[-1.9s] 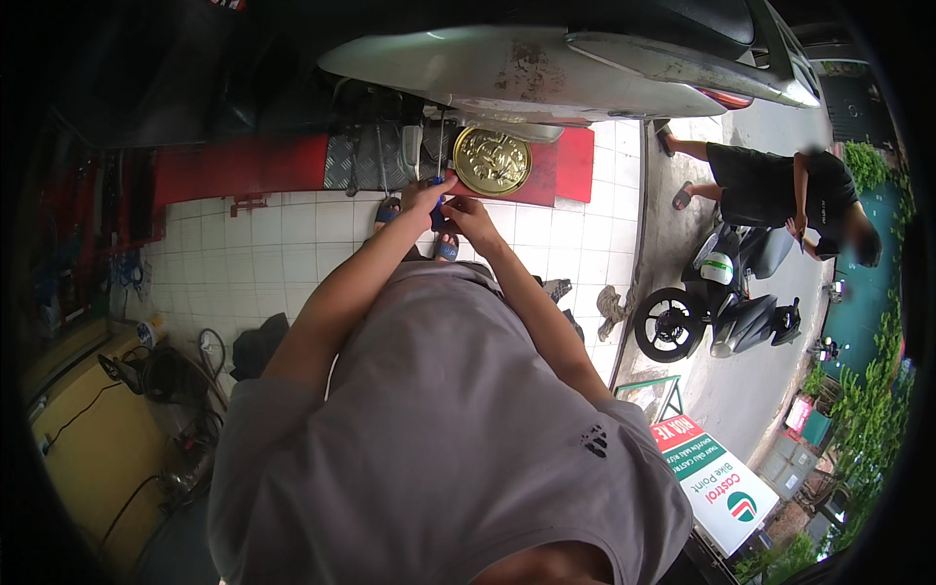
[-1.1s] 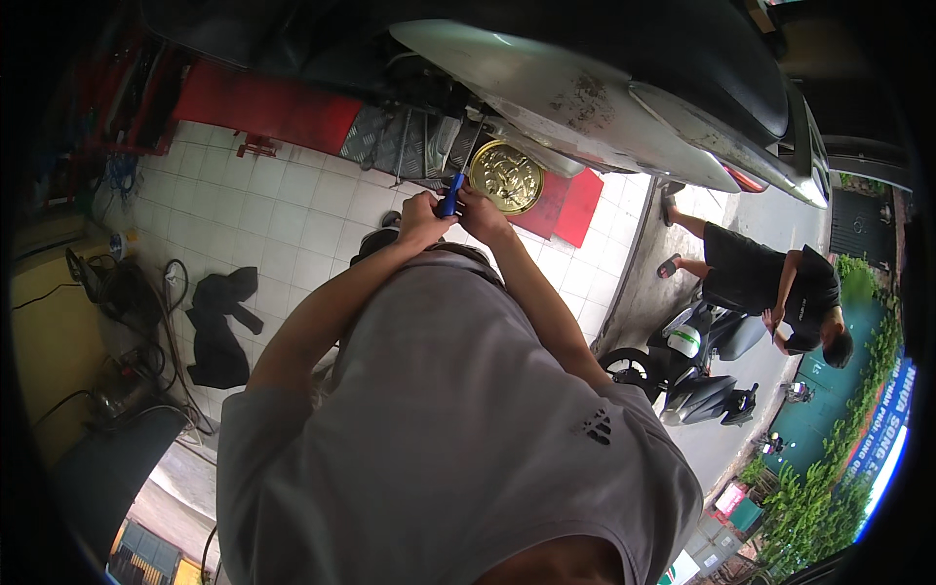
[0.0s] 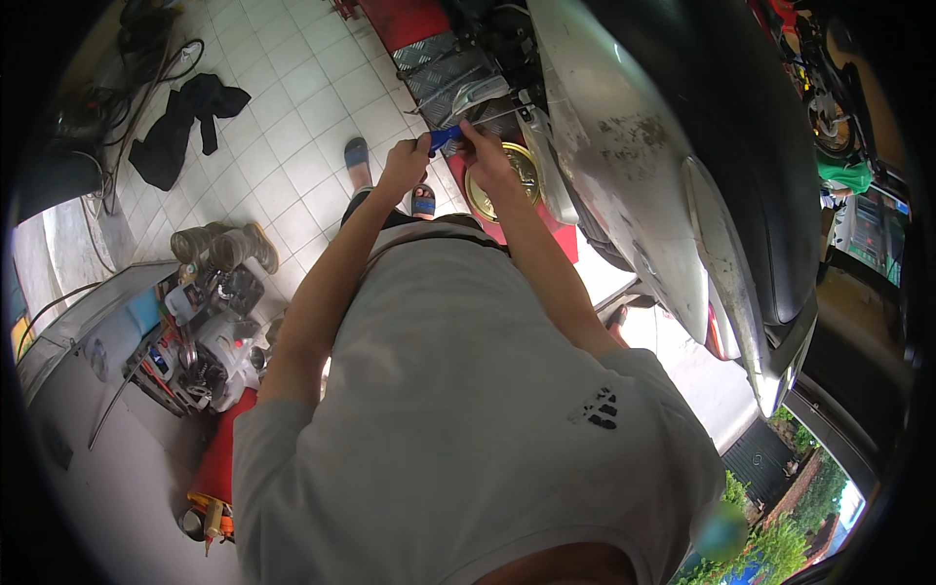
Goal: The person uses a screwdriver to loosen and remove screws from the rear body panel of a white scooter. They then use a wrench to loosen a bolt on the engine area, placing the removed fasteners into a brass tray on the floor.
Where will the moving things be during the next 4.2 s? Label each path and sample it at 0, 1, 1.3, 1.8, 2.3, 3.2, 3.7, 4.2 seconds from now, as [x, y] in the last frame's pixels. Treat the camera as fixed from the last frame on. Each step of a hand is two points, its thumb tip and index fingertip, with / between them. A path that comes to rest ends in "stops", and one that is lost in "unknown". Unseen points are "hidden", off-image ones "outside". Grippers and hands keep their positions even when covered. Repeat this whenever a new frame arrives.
left hand: [427, 136]/[426, 158] [437, 163]/[428, 151] [436, 163]/[431, 162] [431, 149]/[439, 172] [432, 147]/[432, 170] [438, 150]/[436, 165] [435, 144]/[436, 166] [436, 140]/[434, 146]

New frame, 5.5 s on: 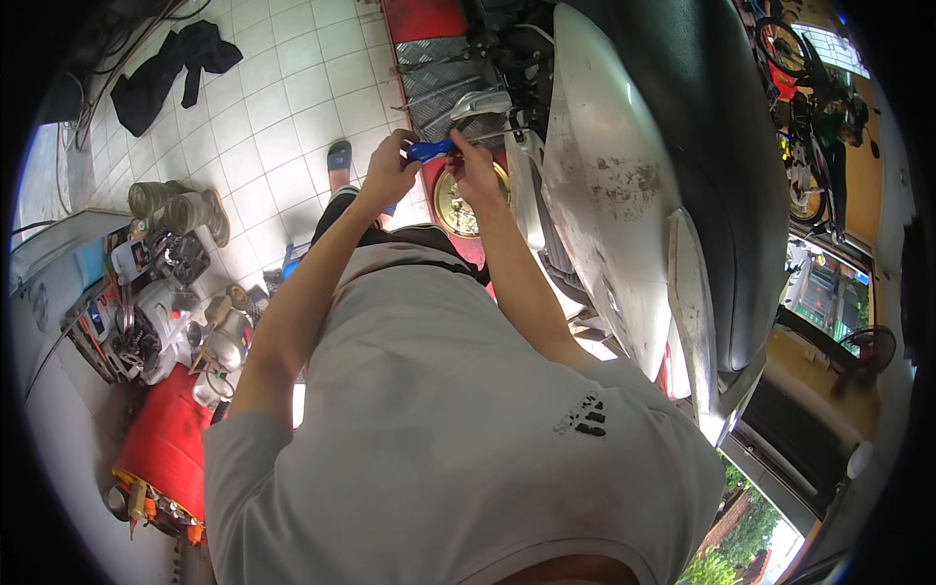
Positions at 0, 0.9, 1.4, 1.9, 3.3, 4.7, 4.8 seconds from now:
blue-handled long screwdriver: [461, 143] [434, 137] [443, 141] [452, 138] [473, 147] stops
left hand: [419, 163]/[415, 142] [399, 127]/[395, 158] [419, 137]/[416, 143] [422, 136]/[420, 143] [436, 153]/[426, 164] [456, 161]/[447, 157] [456, 159]/[447, 150]
right hand: [455, 133]/[455, 142] [435, 131]/[430, 133] [445, 133]/[439, 138] [446, 127]/[443, 135] [471, 144]/[466, 143] [488, 134]/[482, 139] [489, 137]/[482, 141]

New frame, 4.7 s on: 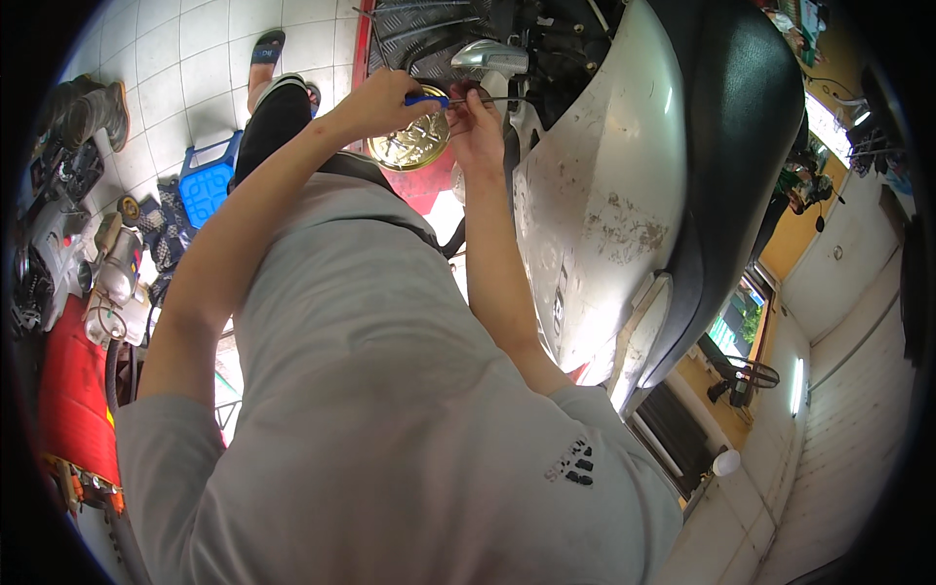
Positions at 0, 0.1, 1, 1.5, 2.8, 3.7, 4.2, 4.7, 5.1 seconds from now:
blue-handled long screwdriver: [456, 101] [456, 100] [446, 98] [452, 106] [431, 101] [447, 105] [432, 101] [441, 94] [441, 83]
left hand: [433, 111]/[420, 99] [434, 110]/[424, 92] [421, 104]/[412, 93] [417, 118]/[410, 103] [493, 91]/[512, 78] [493, 103]/[509, 91] [480, 94]/[490, 87] [494, 100]/[521, 96] [492, 100]/[515, 92]
right hand: [477, 86]/[467, 88] [476, 89]/[465, 90] [473, 87]/[459, 92] [465, 100]/[450, 97] [460, 93]/[455, 87] [449, 101]/[442, 93] [443, 97]/[439, 92] [445, 90]/[449, 95] [449, 84]/[446, 76]

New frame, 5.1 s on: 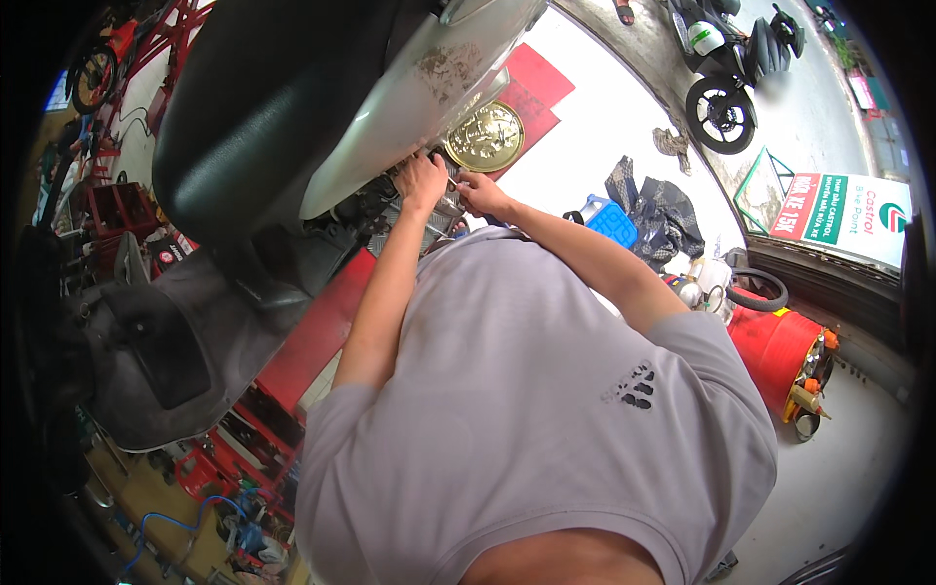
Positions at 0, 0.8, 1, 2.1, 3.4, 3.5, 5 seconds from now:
blue-handled long screwdriver: [462, 189] [466, 187] [466, 189] [473, 204] [475, 203] [475, 200] [483, 200]
right hand: [459, 185]/[455, 189] [464, 184]/[461, 189] [462, 188]/[459, 184] [483, 220]/[478, 217] [478, 214]/[481, 212] [476, 212]/[478, 213] [484, 200]/[486, 208]

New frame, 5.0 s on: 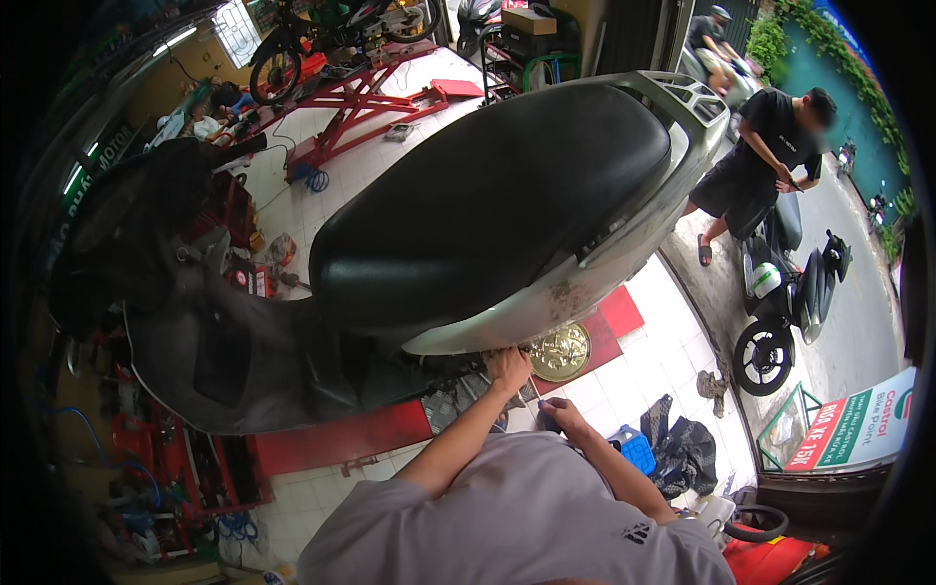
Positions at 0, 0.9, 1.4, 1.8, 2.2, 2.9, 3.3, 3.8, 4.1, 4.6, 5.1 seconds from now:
blue-handled long screwdriver: [541, 402] [537, 399] [537, 396] [537, 397] [535, 396] [535, 395] [541, 398] [563, 409] [583, 405] [622, 411] [561, 449]
left hand: [522, 351]/[511, 342] [520, 352]/[510, 341] [519, 353]/[508, 342] [520, 354]/[509, 340] [519, 353]/[508, 338] [514, 348]/[503, 334] [522, 355]/[502, 335] [522, 369]/[519, 347] [513, 366]/[512, 351] [539, 412]/[543, 406] [530, 437]/[527, 441]
right hand: [542, 403]/[540, 410] [537, 403]/[535, 409] [536, 401]/[533, 405] [536, 403]/[535, 402] [538, 401]/[533, 401] [538, 400]/[533, 396] [545, 404]/[539, 401] [575, 417]/[567, 417] [593, 414]/[586, 413] [623, 422]/[618, 426] [566, 456]/[564, 452]

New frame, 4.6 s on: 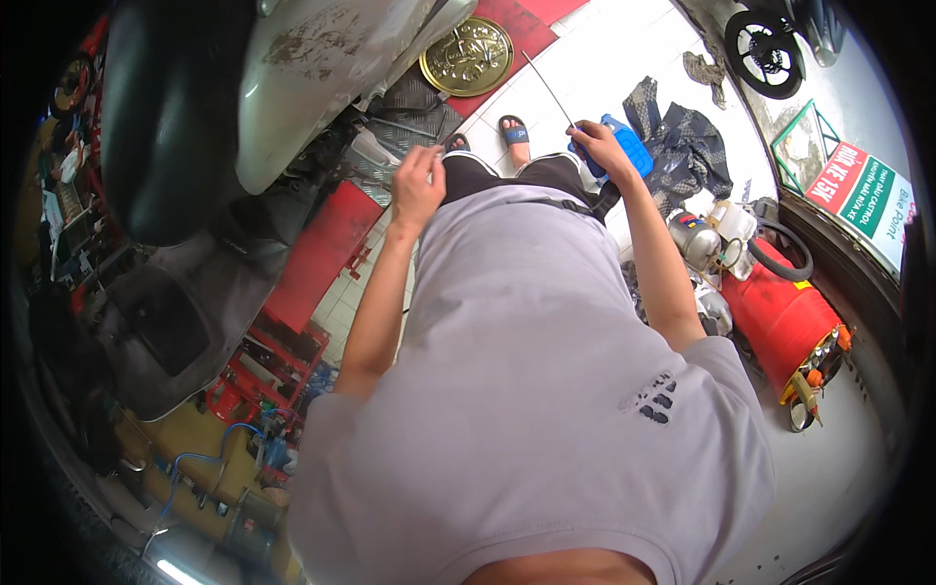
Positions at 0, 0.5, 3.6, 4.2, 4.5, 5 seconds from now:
blue-handled long screwdriver: [566, 117] [517, 173] [530, 168] [517, 166] [490, 182] [496, 179]
left hand: [437, 161]/[440, 150] [476, 170]/[477, 174] [448, 75]/[437, 67] [415, 77]/[407, 71] [426, 108]/[418, 104] [416, 114]/[413, 110]
right hand: [571, 132]/[568, 138] [526, 180]/[524, 174] [533, 179]/[531, 171] [519, 177]/[514, 175] [498, 193]/[493, 194] [501, 190]/[496, 189]

